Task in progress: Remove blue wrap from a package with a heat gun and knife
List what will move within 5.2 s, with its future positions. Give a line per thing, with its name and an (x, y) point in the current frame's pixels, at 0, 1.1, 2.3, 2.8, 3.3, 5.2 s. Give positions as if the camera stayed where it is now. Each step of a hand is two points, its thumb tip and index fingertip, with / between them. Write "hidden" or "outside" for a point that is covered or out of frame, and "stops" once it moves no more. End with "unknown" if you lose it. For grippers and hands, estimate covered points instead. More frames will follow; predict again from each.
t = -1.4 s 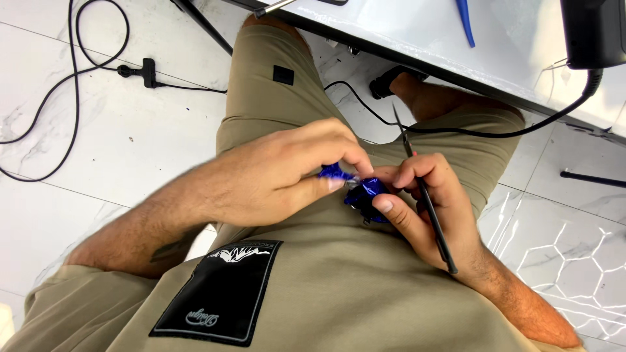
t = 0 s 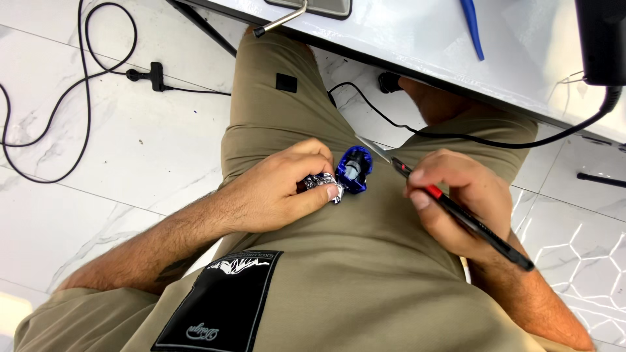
black and red utility knife: (445, 202) (418, 266) (429, 243) (432, 240) (435, 234) hidden
small blue-wrapped package: (354, 168) (365, 208) (371, 207) (374, 208) (378, 204) (353, 155)
crumpled blue and silver wrap scrap: (321, 185) (319, 216) (272, 154) hidden hidden hidden
left hand: (335, 188)/(329, 191) (335, 221)/(300, 228) (270, 157)/(284, 128) unknown
right hand: (424, 196)/(421, 180) (388, 253)/(390, 249) (412, 243)/(404, 233) (415, 235)/(409, 227) (420, 231)/(415, 221) unknown

